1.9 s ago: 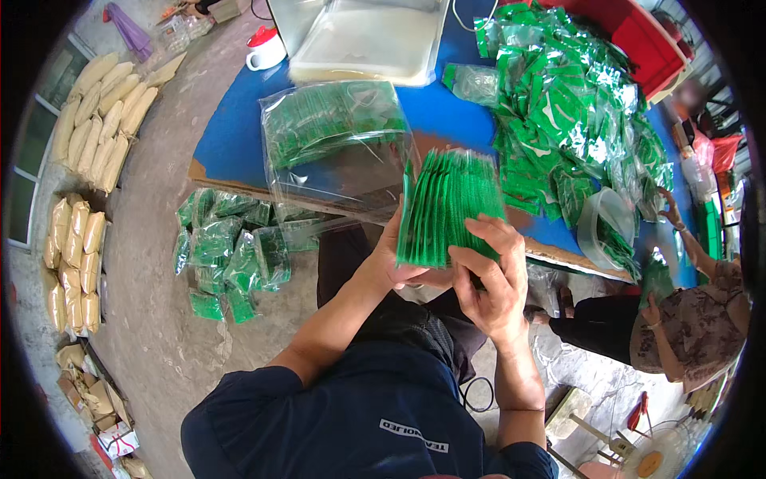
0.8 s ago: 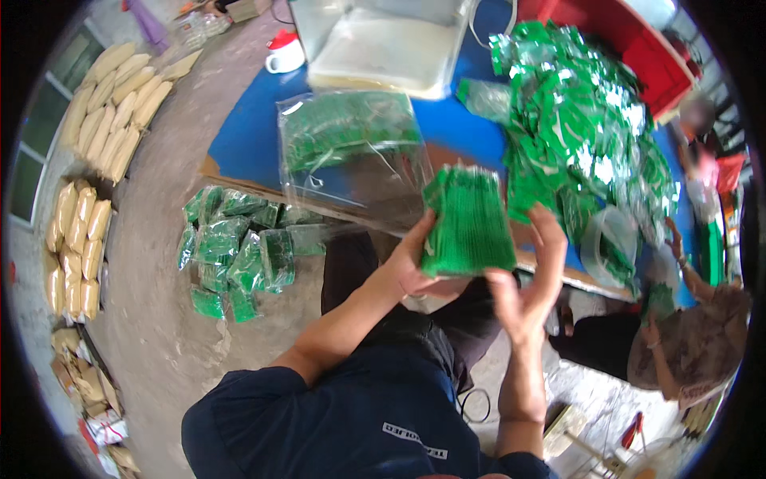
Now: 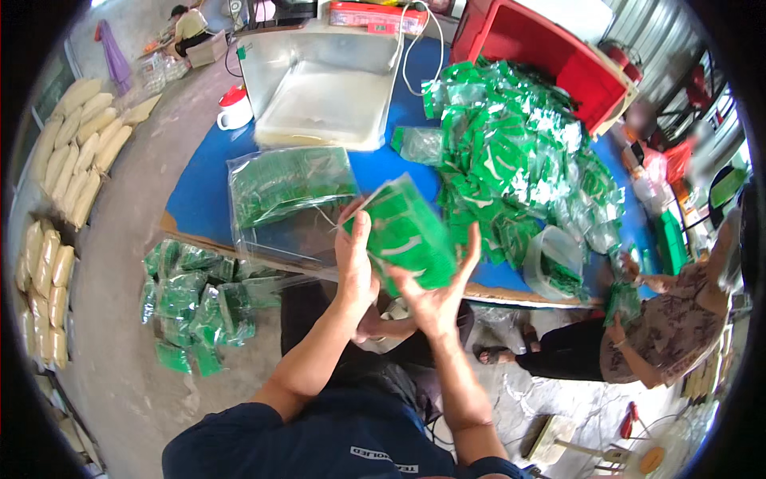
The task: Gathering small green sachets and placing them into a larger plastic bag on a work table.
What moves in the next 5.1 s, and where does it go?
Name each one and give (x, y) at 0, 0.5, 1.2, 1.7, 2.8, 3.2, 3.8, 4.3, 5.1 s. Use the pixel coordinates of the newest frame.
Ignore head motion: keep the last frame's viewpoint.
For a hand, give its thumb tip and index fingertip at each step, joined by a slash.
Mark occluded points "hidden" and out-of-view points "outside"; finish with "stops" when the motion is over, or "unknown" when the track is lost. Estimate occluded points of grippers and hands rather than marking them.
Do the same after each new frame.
stack of green sachets: (405, 236) (426, 238) (370, 236) (352, 201) (341, 244) (330, 240) hidden hidden hidden
large clear plastic bag: (296, 206) (304, 205) (319, 197) (329, 209) (354, 229) (361, 231) (374, 232) (371, 229) (394, 229)
left hand: (365, 216)/(365, 201) (285, 237)/(286, 218) (327, 201)/(327, 191) (371, 225)/(364, 207) (317, 216)/(314, 174) (325, 215)/(318, 173) (381, 243)/(408, 204) (316, 300)/(293, 272) (343, 186)/(332, 165)
right hand: (396, 273)/(477, 229) (430, 262)/(455, 223) (377, 242)/(398, 224) (360, 188)/(352, 188) (348, 261)/(375, 216) (355, 241)/(362, 245) (401, 289)/(399, 281) (351, 302)/(348, 290) (522, 412)/(525, 412)

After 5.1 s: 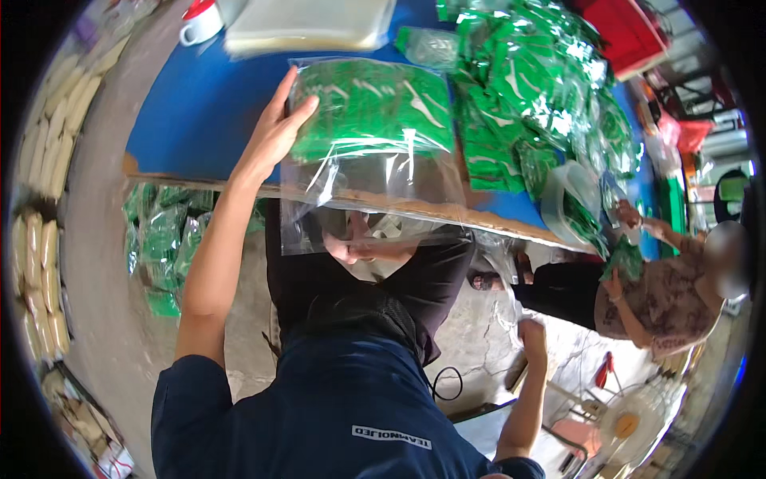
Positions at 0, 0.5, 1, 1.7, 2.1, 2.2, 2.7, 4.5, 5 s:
large clear plastic bag: (371, 144) (360, 150) (304, 136) (288, 79) (314, 89) (320, 100) (328, 160) (140, 238) (110, 240)
left hand: (306, 101)/(292, 80) (263, 202)/(277, 191) (258, 141)/(261, 132) (209, 36)/(224, 36) (230, 19)/(239, 24) (227, 57)/(236, 60) (235, 148)/(240, 174) (142, 274)/(164, 282) (299, 214)/(239, 127)
right hand: (519, 339)/(523, 339) (454, 207)/(452, 191) (461, 140)/(464, 134) (482, 28)/(479, 32) (475, 21)/(468, 31) (469, 48)/(461, 63) (420, 163)/(419, 188) (593, 214)/(585, 181) (621, 144)/(607, 101)

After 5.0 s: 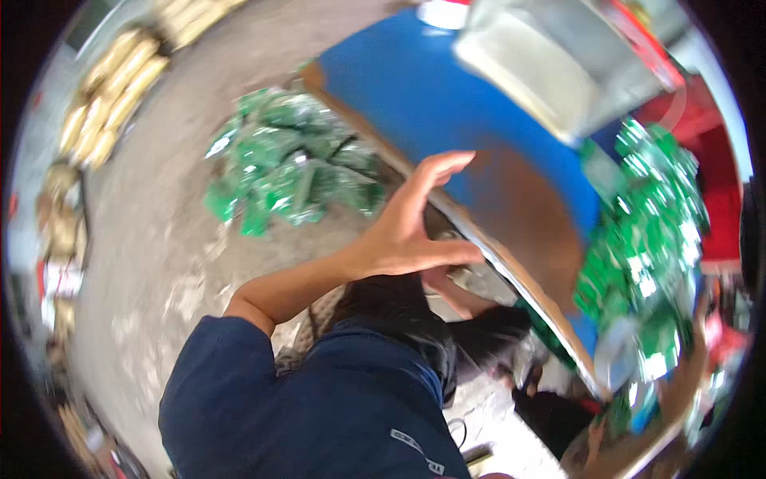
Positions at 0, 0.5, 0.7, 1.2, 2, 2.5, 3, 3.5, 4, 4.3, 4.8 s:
stack of green sachets: hidden (509, 193) (504, 188) (504, 189) (485, 236) (494, 251) (510, 253) (517, 251) (522, 243) (524, 250) (512, 225)
large clear plastic bag: hidden hidden hidden hidden hidden hidden hidden hidden (477, 158) (447, 169) (533, 226)
left hand: (473, 257)/(465, 153) (499, 235)/(517, 178) (489, 229)/(519, 182) (496, 229)/(516, 187) (496, 241)/(519, 219) (481, 236)/(521, 259) (489, 83)/(476, 76) (500, 63)/(490, 63) (529, 170)/(512, 158) (511, 177)/(499, 171) (571, 305)/(563, 296)
right hand: (676, 326)/(684, 293) (596, 213)/(579, 175) (495, 235)/(538, 196) (493, 239)/(548, 198) (569, 242)/(511, 238) (533, 249)/(513, 231) (556, 265)/(544, 242) (561, 266)/(549, 243) (566, 263)/(555, 241) (567, 259)/(560, 241) (547, 243)/(539, 225)

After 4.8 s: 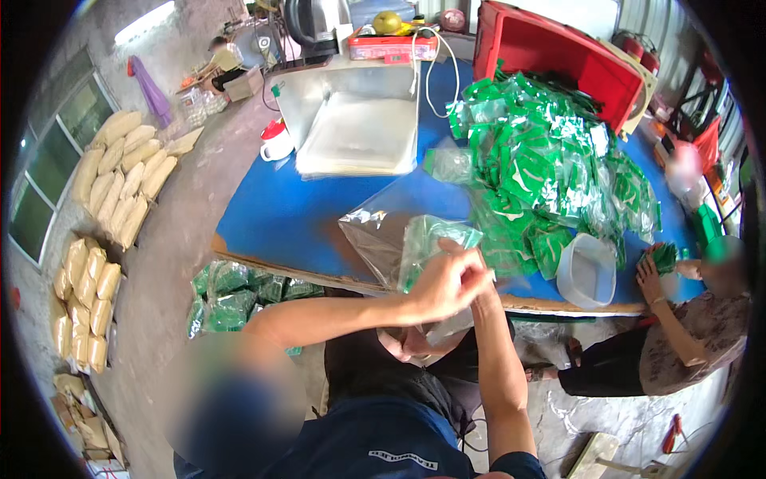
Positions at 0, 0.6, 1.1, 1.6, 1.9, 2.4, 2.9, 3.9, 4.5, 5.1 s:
stack of green sachets: (437, 251) (429, 270) (412, 271) (403, 255) (408, 252) (391, 249) (389, 248) (405, 242) (346, 220) (342, 222)
large clear plastic bag: (409, 239) (416, 257) (419, 274) (406, 265) (415, 263) (399, 270) (400, 270) (407, 272) (361, 249) (345, 234)
stack of green sachets: (659, 259) (659, 259) (659, 259) (659, 259) (659, 259) (659, 259) (659, 259) (659, 259) (605, 249) (439, 251)
left hand: (489, 276)/(478, 275) (510, 262)/(515, 257) (344, 232)/(319, 219) (354, 234)/(376, 234) (371, 246)/(379, 242) (347, 235)/(355, 237) (337, 216)/(329, 190) (415, 250)/(423, 224) (349, 225)/(354, 198) (436, 285)/(434, 212)
right hand: (453, 245)/(444, 236) (448, 251)/(450, 234) (420, 250)/(413, 245) (462, 239)/(419, 232) (462, 236)/(418, 227) (431, 246)/(425, 248) (429, 243)/(423, 240) (447, 316)/(456, 296) (612, 254)/(620, 253) (462, 244)/(458, 232)

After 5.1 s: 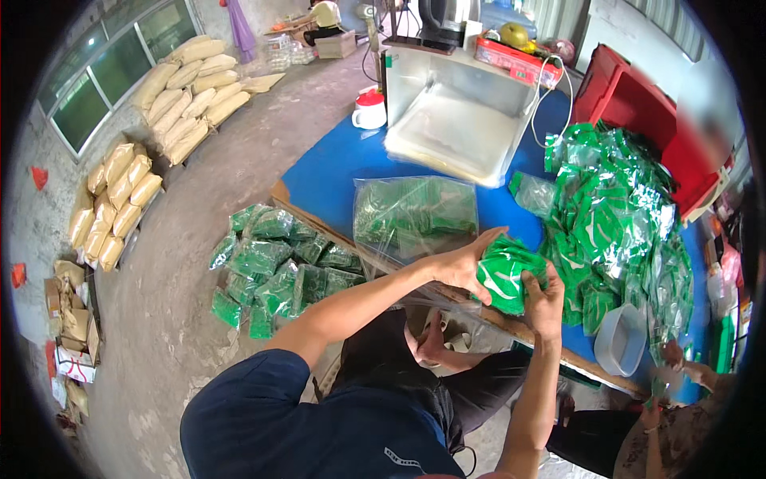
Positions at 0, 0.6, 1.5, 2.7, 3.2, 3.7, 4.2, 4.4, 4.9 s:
large clear plastic bag: (415, 225) (415, 225) (415, 225) (420, 229) (438, 234) (426, 240) (443, 243) (442, 246) (449, 243)
stack of green sachets: (512, 274) (521, 270) (517, 260) (467, 316) (459, 223) (492, 277) (462, 232) (453, 235) (441, 223)
left hand: (488, 302)/(510, 231) (498, 289)/(510, 228) (498, 289)/(508, 243) (405, 248)/(407, 233) (492, 250)/(490, 245) (490, 271)/(485, 263) (488, 272)/(487, 262) (428, 189)/(416, 169) (415, 196)/(424, 179)
right hand: (526, 271)/(526, 259) (494, 293)/(537, 254) (493, 298)/(534, 260) (480, 338)/(477, 306) (464, 241)/(461, 234) (502, 285)/(506, 266) (455, 249)/(456, 233) (462, 236)/(464, 235) (453, 232)/(473, 239)

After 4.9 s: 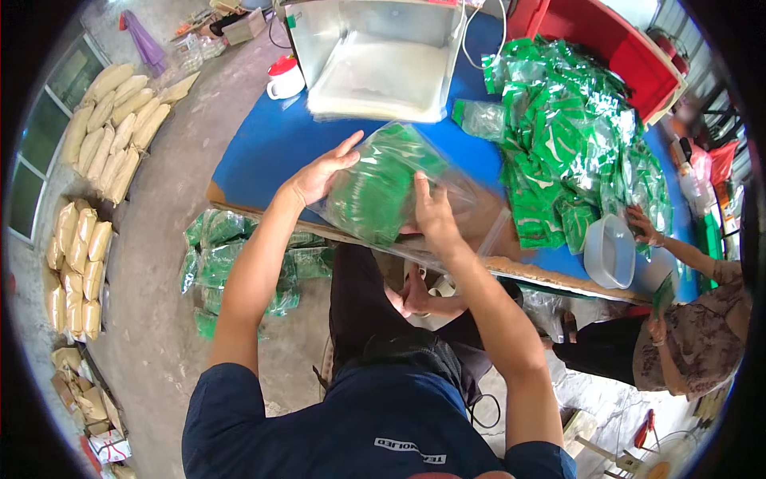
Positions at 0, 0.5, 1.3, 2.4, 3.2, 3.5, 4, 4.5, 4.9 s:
large clear plastic bag: (405, 198) (411, 210) (415, 195) (358, 191) (338, 181) stops
small bunch of green sachets: hidden hidden hidden (502, 184) (465, 247) (445, 243) (421, 243) (397, 266) (425, 249)
few green sachets: hidden hidden hidden hidden (519, 177) (515, 176) (461, 228) (446, 240) (471, 253)
left hand: (355, 158)/(361, 137) (367, 183)/(367, 140) (368, 189)/(378, 128) (332, 201)/(361, 176) (450, 266)/(449, 263) (436, 266)/(435, 258) (414, 263)/(429, 260) (402, 298)/(403, 268) (425, 272)/(421, 252)
right hand: (405, 186)/(429, 187) (424, 224)/(438, 205) (400, 230)/(410, 202) (505, 207)/(518, 184) (474, 245)/(480, 235) (475, 191)/(502, 172) (464, 273)/(458, 255) (452, 268)/(462, 239) (483, 230)/(503, 200)

